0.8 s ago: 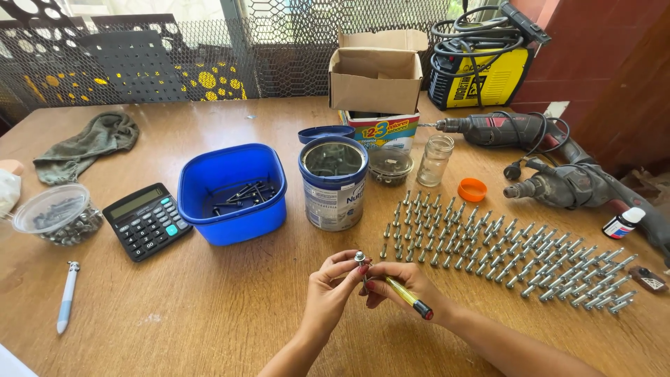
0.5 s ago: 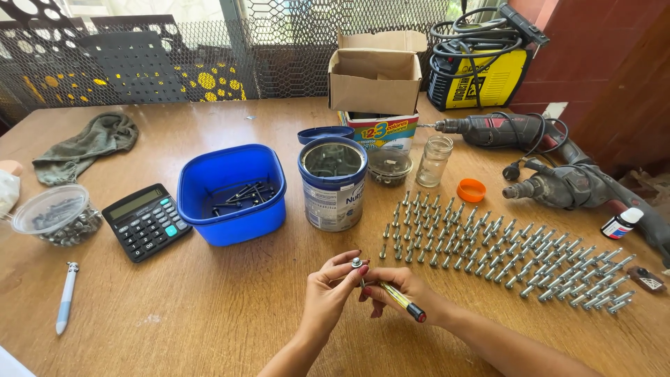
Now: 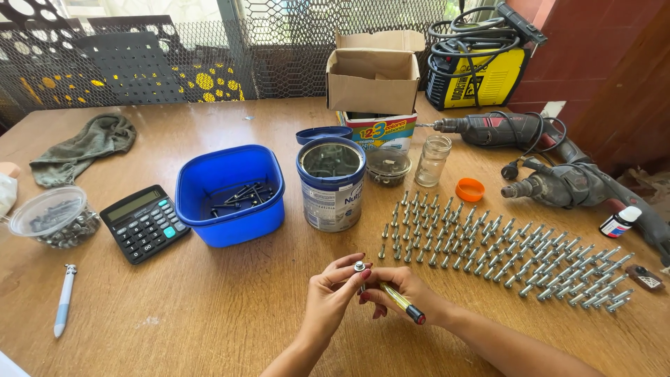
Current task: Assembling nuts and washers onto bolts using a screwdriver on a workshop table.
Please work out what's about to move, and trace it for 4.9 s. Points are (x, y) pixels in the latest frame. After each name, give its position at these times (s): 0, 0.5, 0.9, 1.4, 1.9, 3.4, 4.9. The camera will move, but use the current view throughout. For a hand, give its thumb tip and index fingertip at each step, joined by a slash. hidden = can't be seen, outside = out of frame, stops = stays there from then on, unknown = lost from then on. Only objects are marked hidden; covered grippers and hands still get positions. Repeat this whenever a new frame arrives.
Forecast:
silver bolt with washer: (360, 275) (362, 277) (364, 278) (364, 269) (384, 256) hidden hidden
yellow screwdriver with black and red end: (399, 299) (400, 303) (400, 304) (406, 302) (414, 291) (331, 166) (343, 243)
left hand: (368, 275)/(371, 266) (371, 277)/(374, 270) (372, 278)/(376, 270) (379, 285)/(373, 267) (385, 288)/(374, 263) (394, 314)/(388, 291) (393, 316)/(389, 300)
right hand: (363, 294)/(357, 291) (362, 300)/(360, 295) (362, 300)/(359, 291) (369, 295)/(367, 287) (382, 273)/(372, 260) (343, 154)/(324, 160) (349, 249)/(351, 243)

